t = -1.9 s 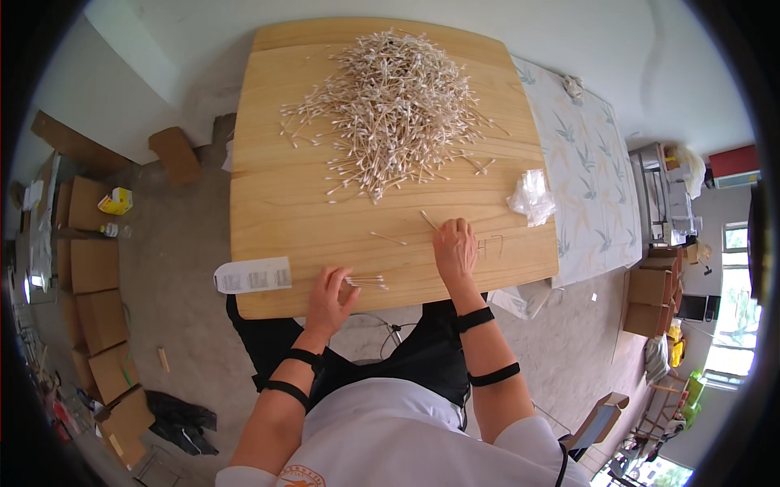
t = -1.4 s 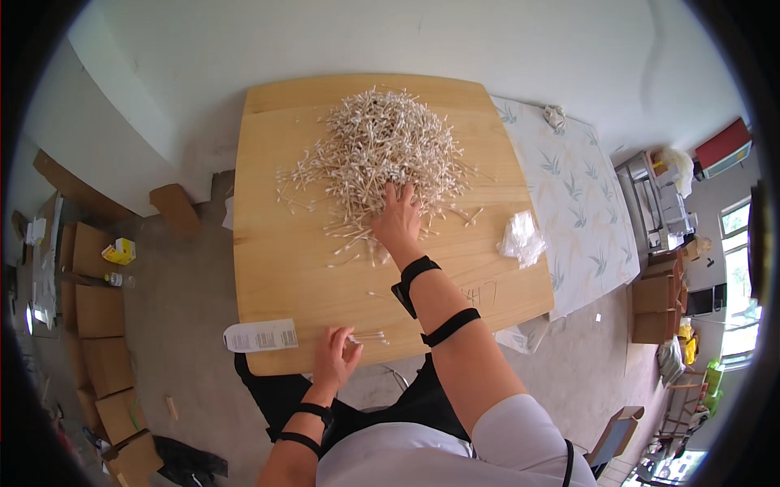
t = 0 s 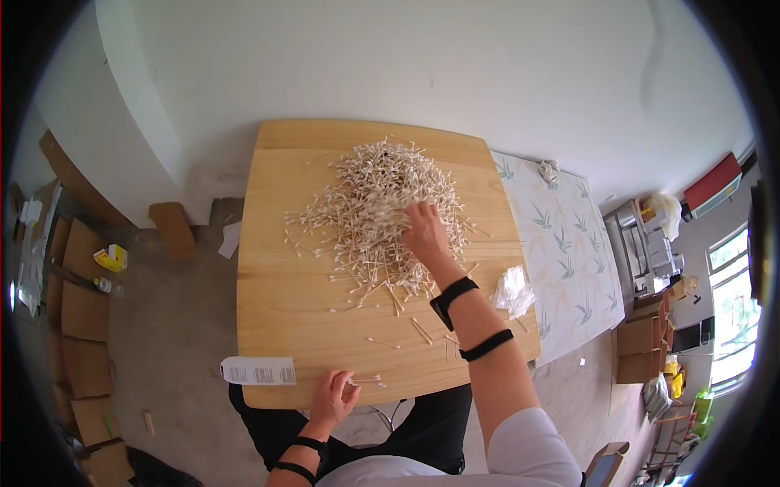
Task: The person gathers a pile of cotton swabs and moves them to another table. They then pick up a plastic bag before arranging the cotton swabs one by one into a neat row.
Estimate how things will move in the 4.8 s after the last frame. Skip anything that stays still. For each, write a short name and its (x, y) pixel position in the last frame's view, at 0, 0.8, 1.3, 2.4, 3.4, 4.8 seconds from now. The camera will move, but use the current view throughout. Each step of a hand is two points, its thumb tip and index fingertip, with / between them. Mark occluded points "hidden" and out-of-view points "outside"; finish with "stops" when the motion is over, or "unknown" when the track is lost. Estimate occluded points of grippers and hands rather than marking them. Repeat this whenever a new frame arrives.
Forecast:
right hand: (412, 228)/(408, 207) (407, 228)/(442, 219) (448, 231)/(453, 214) (419, 335)/(423, 335) (343, 315)/(347, 310) (393, 377)/(399, 364)

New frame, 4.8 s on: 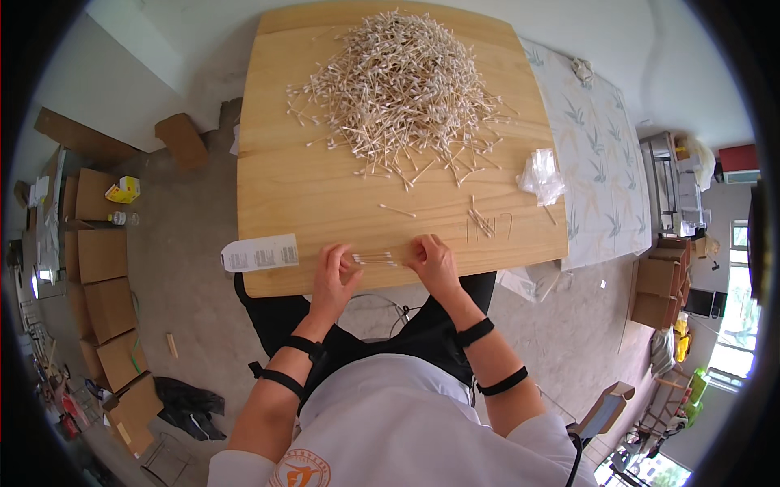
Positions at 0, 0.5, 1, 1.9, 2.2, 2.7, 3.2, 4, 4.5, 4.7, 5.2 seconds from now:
cotton swab with one thin tip: (388, 264) (378, 264) (376, 261) (386, 332) (386, 339) (441, 253) (522, 213) stops
wooden cotton swab: (372, 254) (372, 254) (372, 254) (372, 254) (372, 254) (372, 254) (372, 254) (372, 254) (376, 251) (377, 248) (385, 238)
wooden cotton swab: hidden hidden hidden (378, 259) (378, 259) (378, 259) (378, 259) (380, 250) stops
left hand: (359, 273)/(351, 248) (358, 278)/(355, 259) (363, 274)/(360, 267) (374, 335)/(359, 315) (383, 340)/(377, 329) (367, 295)/(366, 284) (355, 280)/(349, 264) (359, 273)/(357, 258) (363, 256)/(363, 253) (356, 249)/(357, 246) (367, 247)/(361, 229)
right hand: (407, 261)/(415, 245) (402, 275)/(409, 266) (399, 271)/(405, 264) (411, 329)/(426, 314) (415, 339)/(424, 320) (454, 265)/(457, 261) (400, 261)/(404, 244) (392, 267)/(399, 263) (390, 262)/(398, 253) (397, 258)/(405, 243) (394, 257)/(399, 247)

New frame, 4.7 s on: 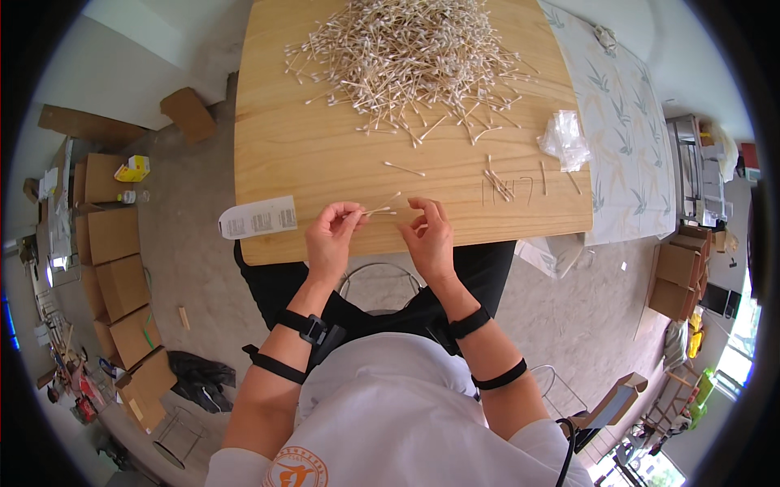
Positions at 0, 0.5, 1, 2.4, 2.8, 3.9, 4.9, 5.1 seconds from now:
wooden cotton swab: (379, 211) (388, 199) (388, 199) (388, 199) (388, 199) (388, 199) (388, 199) (395, 192)
wooden cotton swab: (383, 205) (383, 208) (383, 208) (383, 208) (381, 222) (384, 223) stops
left hand: (357, 213)/(358, 209) (370, 210)/(362, 191) (359, 218)/(356, 214) (362, 231)/(357, 220) (365, 235)/(362, 219) (365, 232)/(362, 227) (378, 235)/(378, 225) (379, 232)/(379, 228)
right hand: (403, 223)/(412, 207) (400, 222)/(406, 211) (395, 223)/(398, 220) (395, 229)/(399, 223) (396, 229)/(402, 221) (404, 229)/(411, 224) (403, 206)/(408, 201) (406, 201)/(411, 194)

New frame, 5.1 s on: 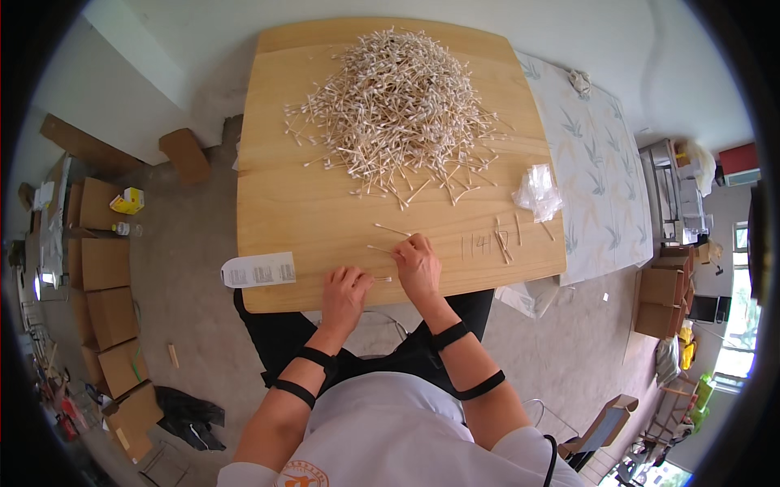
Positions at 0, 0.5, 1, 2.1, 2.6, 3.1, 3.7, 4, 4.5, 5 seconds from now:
wooden cotton swab: (391, 229) (381, 250) (371, 270) (369, 270) (371, 272) (371, 271) hidden hidden hidden hidden
wooden cotton swab: (384, 250) (373, 268) (371, 273) (369, 274) (371, 275) (371, 274) hidden hidden hidden hidden
wooden cotton swab: hidden hidden hidden hidden hidden hidden hidden (384, 216) (410, 227) hidden
wooden cotton swab: hidden hidden hidden hidden hidden (416, 190) (416, 190) (416, 190) (435, 208) (438, 208)
left hand: (369, 285)/(370, 281) (369, 284)/(366, 275) (356, 284)/(353, 268) (351, 286)/(349, 273) (352, 283)/(351, 271) (355, 284)/(358, 272) (359, 288)/(363, 281) stops
right hand: (393, 256)/(398, 250) (385, 267)/(387, 262) (394, 273)/(394, 268) (388, 283)/(393, 271) (392, 275)/(390, 265) (386, 283)/(386, 268) (394, 224)/(397, 224) (402, 228)/(406, 231) (415, 234)/(420, 228) (451, 227)/(456, 222)

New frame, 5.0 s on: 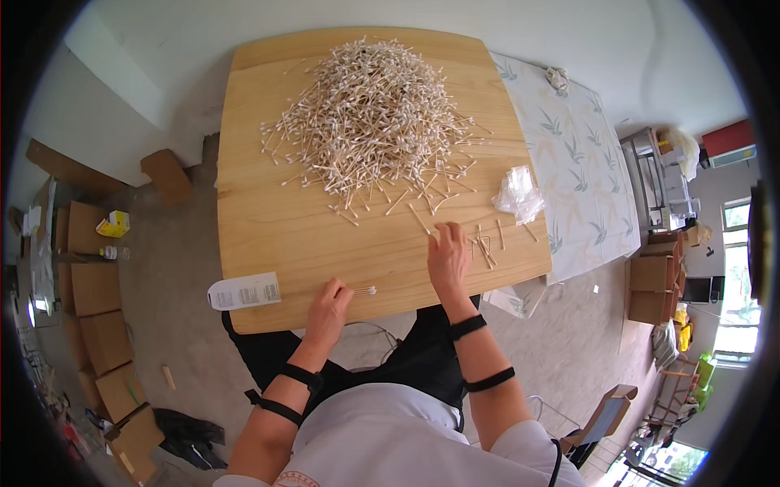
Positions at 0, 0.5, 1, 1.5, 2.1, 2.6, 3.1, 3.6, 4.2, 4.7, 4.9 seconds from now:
wooden cotton swab: (419, 219) (464, 230) stops
wooden cotton swab: hidden hidden hidden hidden (336, 258) (346, 269) (358, 269) (358, 270) (357, 288) hidden hidden
wooden cotton swab: hidden hidden hidden hidden hidden (339, 242) (343, 243) (355, 260) (355, 280) stops
left hand: (346, 300)/(348, 297) (348, 300)/(349, 296) (348, 299)/(349, 296) (350, 301)/(349, 298) (350, 301)/(351, 297) (350, 300)/(351, 295) (350, 301)/(350, 297) (344, 300)/(337, 281) (351, 301)/(340, 273) (349, 300)/(338, 278) (349, 300)/(337, 278)
right hand: (433, 237)/(438, 232) (401, 206)/(401, 203) (405, 243)/(406, 241) (384, 225)/(385, 222) (359, 225)/(363, 224) (355, 263)/(358, 260) (358, 243)/(359, 237) (373, 269)/(374, 258) (389, 243)/(391, 240) (384, 215)/(388, 217) (403, 231)/(407, 229)

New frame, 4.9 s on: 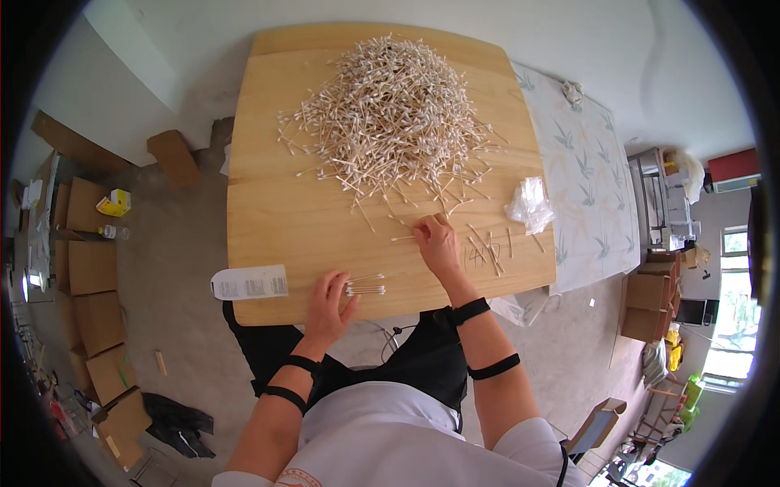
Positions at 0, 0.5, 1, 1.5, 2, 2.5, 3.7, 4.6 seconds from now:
wooden cotton swab: (407, 237) (368, 277) (366, 275) hidden hidden hidden hidden hidden
right hand: (416, 231)/(419, 230) (384, 262)/(387, 260) (425, 240)/(429, 240) (371, 217)/(377, 215) (376, 200)/(375, 199) (390, 221)/(393, 217) (355, 223)/(360, 220) (375, 226)/(378, 223)

